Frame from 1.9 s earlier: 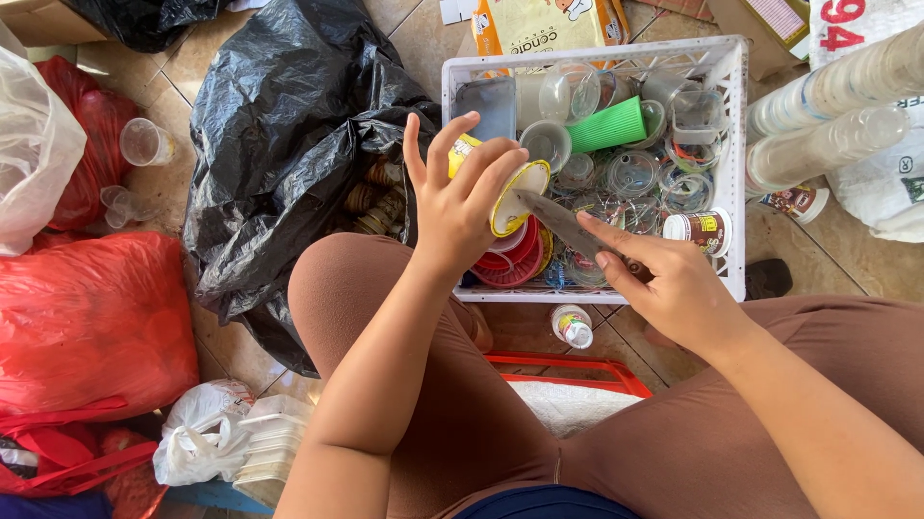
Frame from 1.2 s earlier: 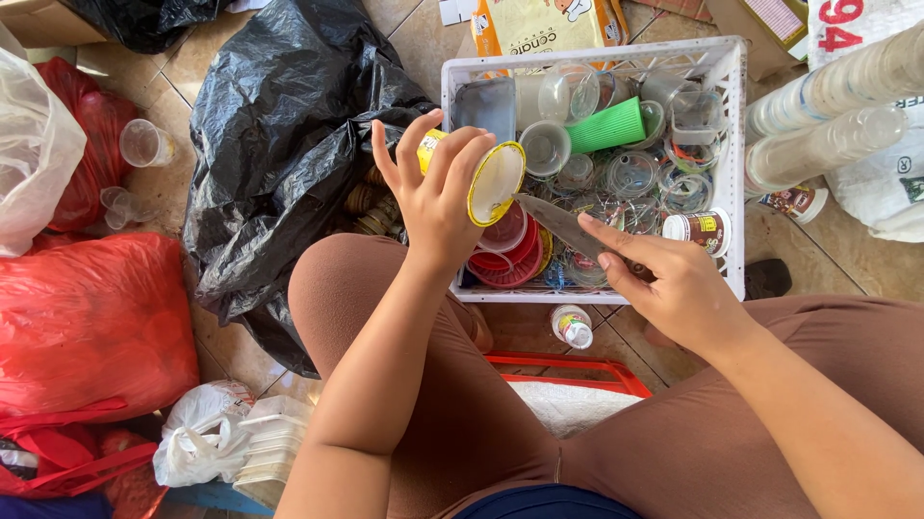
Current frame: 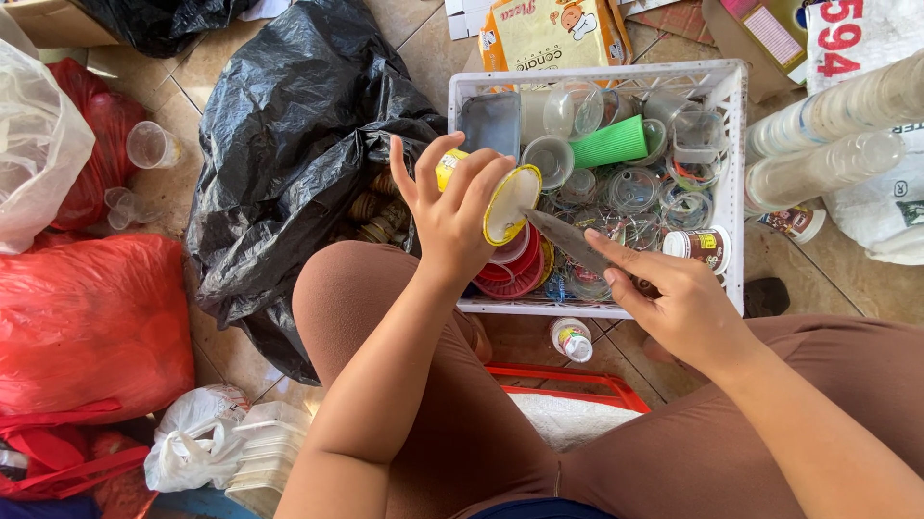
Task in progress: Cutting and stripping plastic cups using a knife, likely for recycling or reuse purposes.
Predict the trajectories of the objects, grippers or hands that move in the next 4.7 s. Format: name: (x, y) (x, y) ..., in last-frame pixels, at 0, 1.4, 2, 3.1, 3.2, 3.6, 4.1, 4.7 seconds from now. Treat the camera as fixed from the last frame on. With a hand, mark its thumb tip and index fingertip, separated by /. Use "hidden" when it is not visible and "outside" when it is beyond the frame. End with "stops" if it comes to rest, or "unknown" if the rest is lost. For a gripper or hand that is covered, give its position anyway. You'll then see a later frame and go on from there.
kitchen knife: (589, 255) (577, 254) (574, 255) (567, 266) (567, 267) (559, 264) stops
yellow printed plastic cup: (491, 193) (492, 202) (491, 202) (468, 191) (473, 193) (466, 189) stops
left hand: (525, 184)/(513, 155) (534, 194)/(519, 168) (525, 189)/(512, 164) (511, 181)/(484, 156) stops
right hand: (614, 274)/(588, 233) (604, 273)/(576, 230) (603, 280)/(574, 238) (593, 287)/(564, 244) (590, 285)/(561, 242) (583, 284)/(555, 245) (575, 278)/(551, 242) (575, 276)/(545, 239)

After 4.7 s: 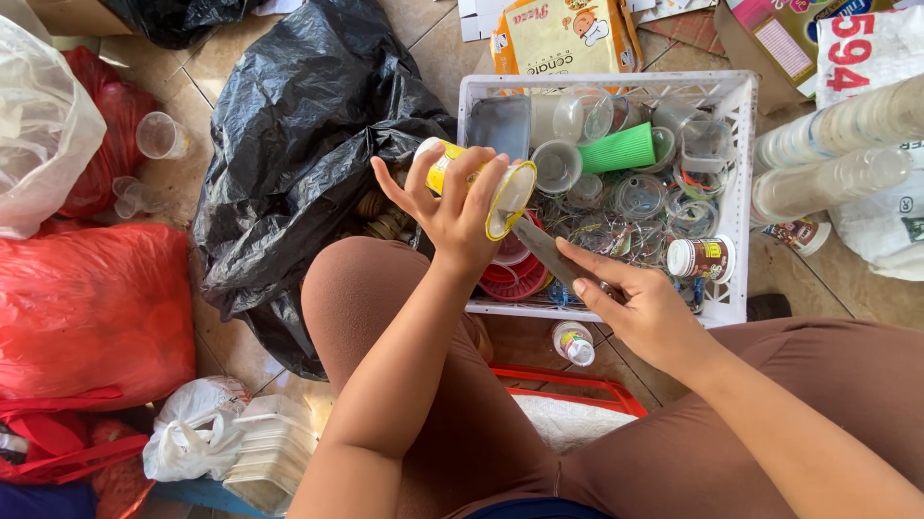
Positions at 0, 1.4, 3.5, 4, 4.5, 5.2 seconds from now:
kitchen knife: (564, 265) (757, 187) hidden outside outside (585, 245)
yellow printed plastic cup: (481, 185) (520, 277) (557, 369) stops
left hand: (529, 176)/(507, 155) (532, 280)/(512, 261) (540, 319)/(530, 296) (490, 305)/(484, 284) (472, 273)/(463, 251) (292, 385)/(285, 340)
right hand: (587, 280)/(559, 241) (762, 211)/(770, 141) outside outside unknown

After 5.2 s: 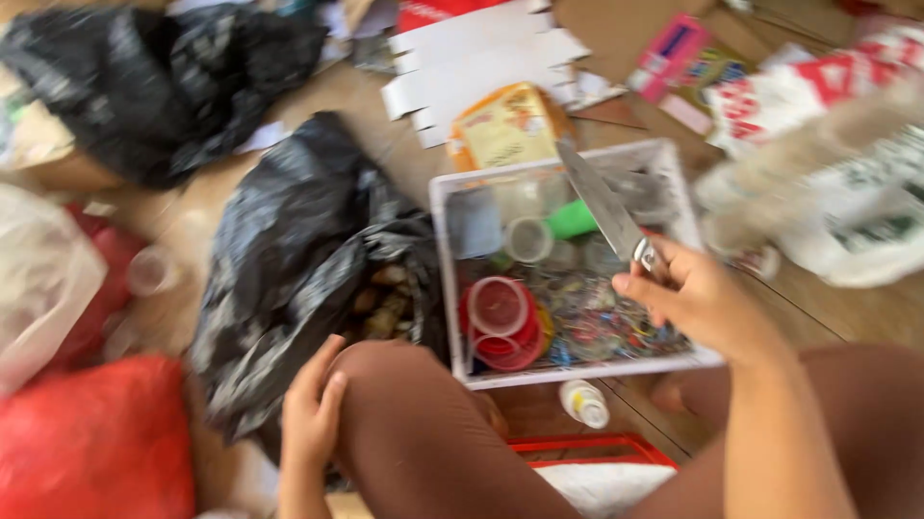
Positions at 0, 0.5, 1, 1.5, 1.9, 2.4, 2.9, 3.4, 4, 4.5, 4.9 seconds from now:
kitchen knife: (618, 223) (590, 215) (581, 212) (595, 219) (608, 214) (666, 218) (714, 254) (686, 243) (680, 231) (696, 225) (684, 234)
white and blue plastic cup with yellow rim: hidden (358, 356) (358, 356) (359, 345) (336, 351) (522, 249) (616, 268) (616, 270) (651, 266) (615, 269) (605, 262)
left hand: (349, 374)/(341, 336) (443, 404)/(444, 386) (384, 399)/(380, 400) (375, 353)/(347, 343) (327, 362)/(310, 362) (451, 247)/(474, 225) (582, 238)/(574, 250) (581, 237)/(580, 251) (629, 304)/(634, 238) (631, 300)/(627, 239) (624, 285)/(616, 230)
right hand: (632, 285)/(640, 278) (582, 253)/(591, 249) (581, 247)/(589, 247) (587, 252)/(589, 248) (599, 252)/(601, 241) (647, 290)/(620, 257) (658, 306)/(662, 262) (645, 289)/(652, 267) (644, 299)/(677, 249) (692, 277)/(683, 237) (700, 265)/(691, 275)

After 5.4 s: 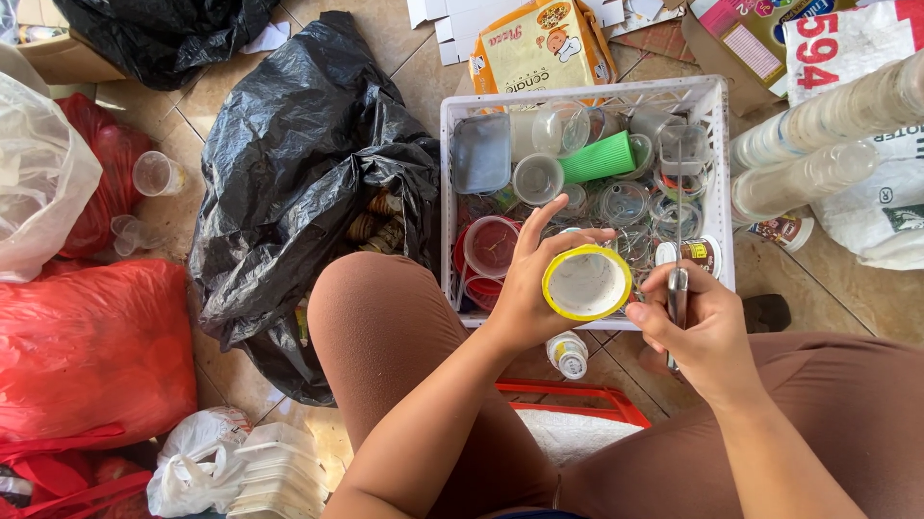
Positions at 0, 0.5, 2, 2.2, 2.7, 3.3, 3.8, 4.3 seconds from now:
kitchen knife: (677, 267) (693, 252) (867, 232) (897, 240) (903, 247) (894, 255) (833, 254) (782, 234)
white and blue plastic cup with yellow rim: (585, 278) (585, 276) (720, 235) (741, 242) (758, 239) (760, 234) (693, 251) (648, 246)
left hand: (608, 302)/(591, 244) (602, 298)/(600, 243) (590, 378)/(564, 296) (535, 366)/(516, 309) (536, 376)/(528, 333) (721, 380)/(717, 335) (592, 239)/(635, 264) (608, 253)/(666, 274)
right hand: (637, 315)/(645, 293) (642, 306)/(670, 281) (776, 265)/(824, 260) (798, 266)/(848, 260) (813, 267)/(865, 262) (814, 264)/(865, 258) (738, 289)/(792, 280) (688, 296)/(744, 285)

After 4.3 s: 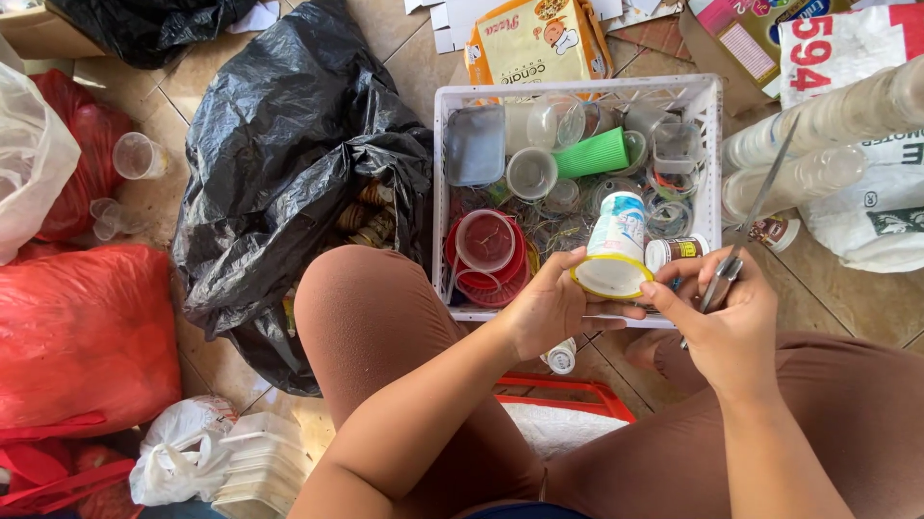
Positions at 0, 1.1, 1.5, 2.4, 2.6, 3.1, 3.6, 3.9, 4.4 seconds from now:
kitchen knife: (742, 238) (704, 236) (717, 238) (605, 268) (607, 268) (622, 276) (619, 292) (598, 277) (617, 276)
white and blue plastic cup with yellow rim: (616, 247) (598, 225) (602, 231) (561, 194) (567, 196) (583, 206) (574, 201) (539, 180) (578, 208)
left hand: (578, 252)/(634, 274) (550, 237)/(609, 260) (558, 238)/(607, 261) (504, 221)/(569, 217) (509, 223)/(575, 221) (539, 253)/(573, 212) (533, 253)/(558, 203) (498, 234)/(522, 181) (533, 259)/(549, 193)
right hand: (652, 296)/(705, 287) (622, 281)/(664, 277) (623, 283)/(675, 281) (612, 293)/(595, 295) (614, 290)/(599, 297) (629, 285)/(609, 294) (628, 287)/(605, 296) (612, 300)/(593, 307) (626, 278)/(604, 287)

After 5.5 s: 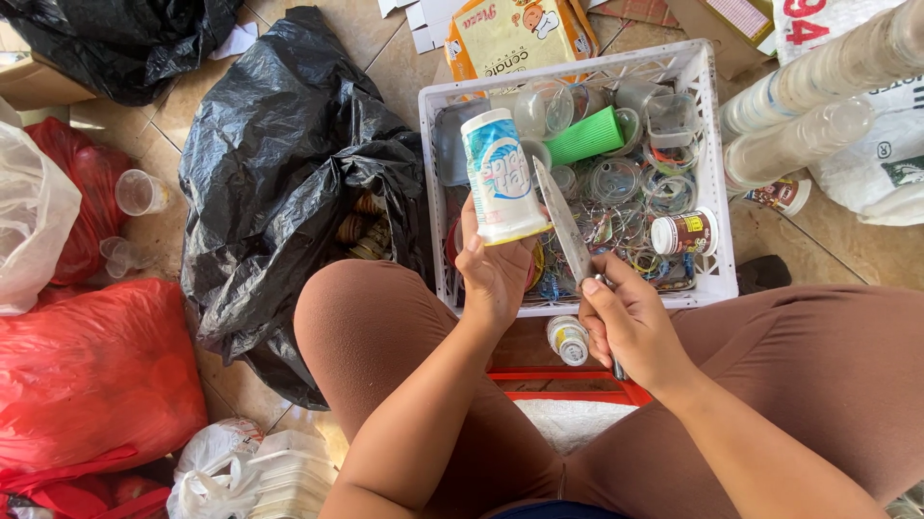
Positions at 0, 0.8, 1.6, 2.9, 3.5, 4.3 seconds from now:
kitchen knife: (575, 252) (591, 250) (635, 241) (919, 176) (706, 157) (604, 282)
white and blue plastic cup with yellow rim: (504, 177) (532, 188) (531, 193) (521, 188) (535, 207) (557, 213)
left hand: (468, 238)/(482, 179) (495, 245)/(500, 181) (460, 231)/(550, 209) (472, 230)/(537, 203) (485, 246)/(547, 210) (519, 265)/(525, 192)
right hand: (592, 283)/(573, 284) (601, 279)/(585, 287) (628, 275)/(617, 266) outside (711, 141)/(691, 150) (608, 301)/(594, 317)

